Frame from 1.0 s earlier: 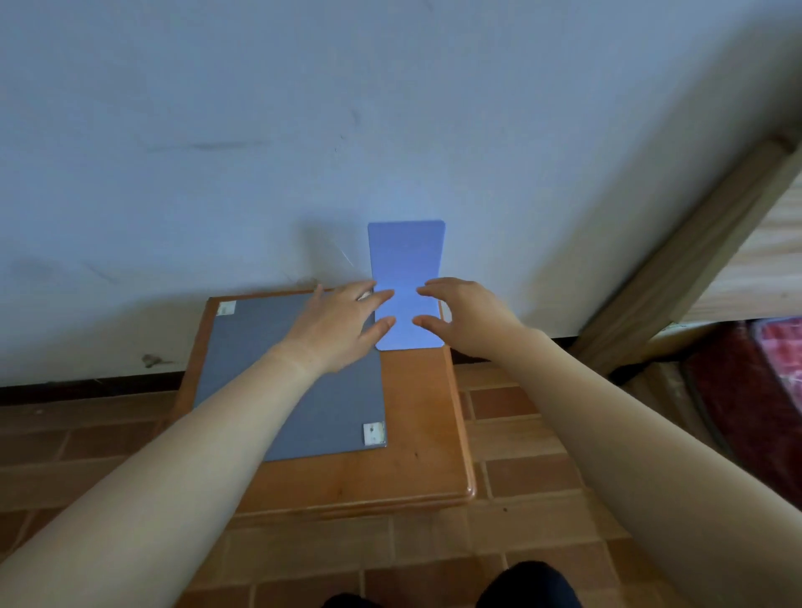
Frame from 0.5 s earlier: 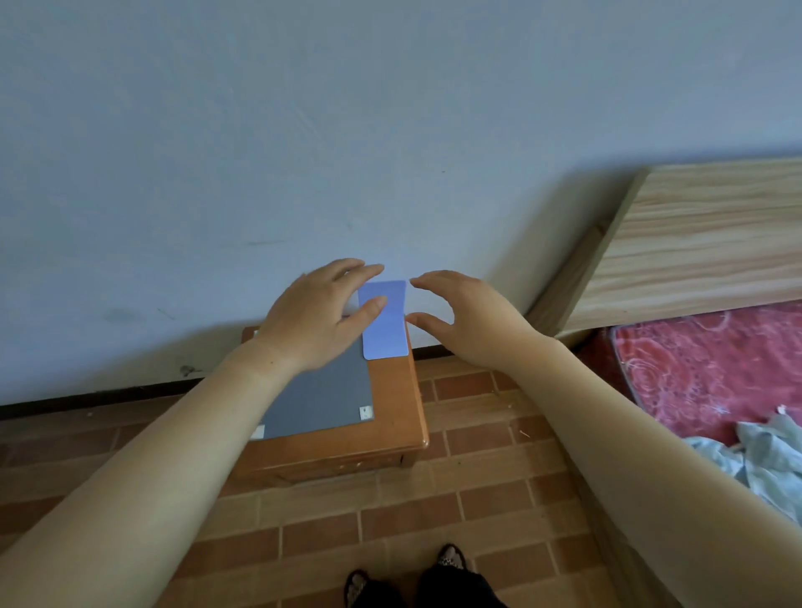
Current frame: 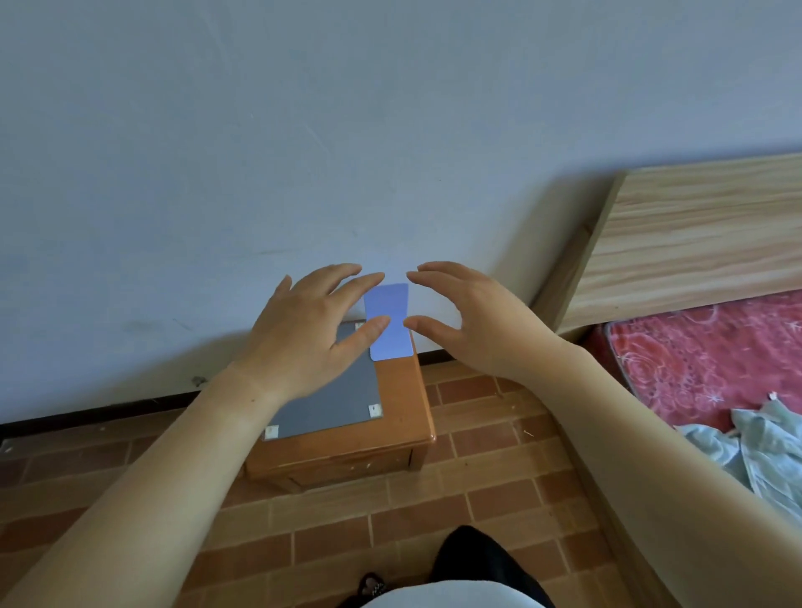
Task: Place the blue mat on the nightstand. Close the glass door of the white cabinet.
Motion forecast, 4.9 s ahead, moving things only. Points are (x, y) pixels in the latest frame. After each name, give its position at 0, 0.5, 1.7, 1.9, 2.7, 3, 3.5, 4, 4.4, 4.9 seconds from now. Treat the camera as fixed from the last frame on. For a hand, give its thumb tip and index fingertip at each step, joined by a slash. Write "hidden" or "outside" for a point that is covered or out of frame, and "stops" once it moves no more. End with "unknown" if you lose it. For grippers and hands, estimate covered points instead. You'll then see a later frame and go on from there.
left hand: (384, 316)/(381, 270) (365, 265)/(344, 241) outside outside unknown
right hand: (406, 317)/(407, 269) (376, 272)/(359, 235) outside outside unknown

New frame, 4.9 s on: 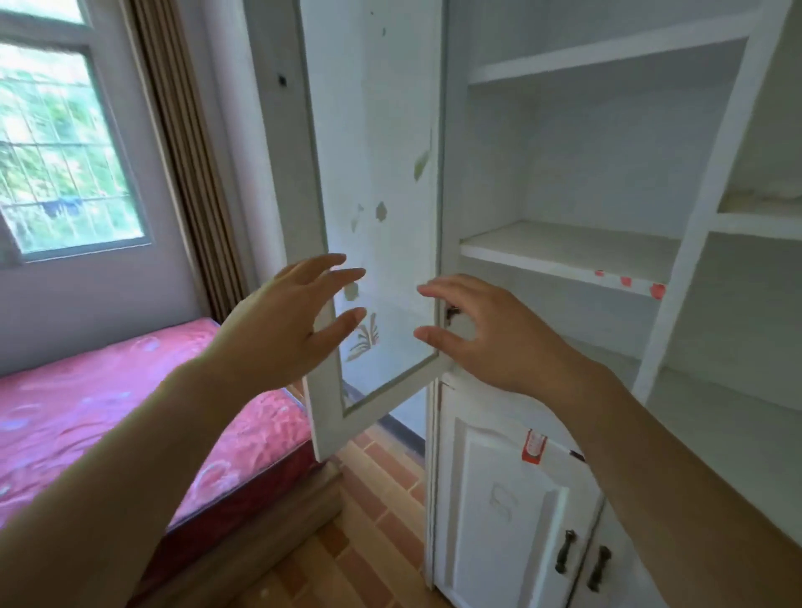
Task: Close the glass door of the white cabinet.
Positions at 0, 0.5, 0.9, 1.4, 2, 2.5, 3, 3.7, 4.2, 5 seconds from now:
white-framed glass cabinet door with stickers: (363, 157) (363, 157) (363, 157) (363, 157) (356, 117) (364, 107) (404, 98) (525, 97) (588, 104) (602, 110)
left hand: (364, 309)/(365, 270) (239, 218)/(253, 169) (237, 170)/(245, 118) (263, 136)/(277, 100) (277, 144)/(303, 92) (289, 143)/(306, 88) (341, 179)/(349, 103) (489, 208)/(512, 116) (548, 228)/(562, 153) (575, 226)/(583, 152)
right hand: (411, 326)/(411, 282) (270, 200)/(295, 165) (255, 168)/(284, 130) (262, 137)/(299, 98) (238, 145)/(257, 88) (265, 173)/(254, 86) (305, 182)/(294, 93) (484, 215)/(507, 109) (558, 221)/(597, 139) (605, 229)/(652, 147)

